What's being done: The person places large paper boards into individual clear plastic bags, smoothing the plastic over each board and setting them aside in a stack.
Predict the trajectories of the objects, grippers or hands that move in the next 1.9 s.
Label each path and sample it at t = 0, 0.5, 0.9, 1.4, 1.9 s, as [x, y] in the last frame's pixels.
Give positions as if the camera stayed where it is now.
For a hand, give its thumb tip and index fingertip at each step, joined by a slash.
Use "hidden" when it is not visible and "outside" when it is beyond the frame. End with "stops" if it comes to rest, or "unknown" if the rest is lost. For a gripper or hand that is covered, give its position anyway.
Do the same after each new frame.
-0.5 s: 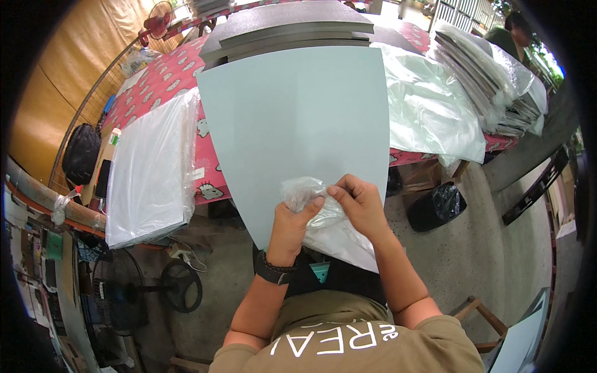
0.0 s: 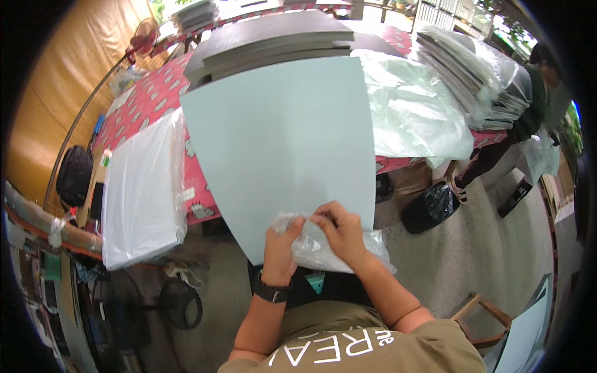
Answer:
clear plastic bag: [325, 246] [327, 252] [321, 228] [276, 237] [312, 255]
left hand: [298, 218]/[302, 215] [281, 237]/[292, 232] [194, 265]/[193, 259] [300, 254]/[281, 216] [201, 254]/[218, 241]
right hand: [315, 215]/[318, 213] [310, 216]/[308, 214] [449, 179]/[446, 177] [299, 225]/[296, 219] [401, 262]/[380, 255]

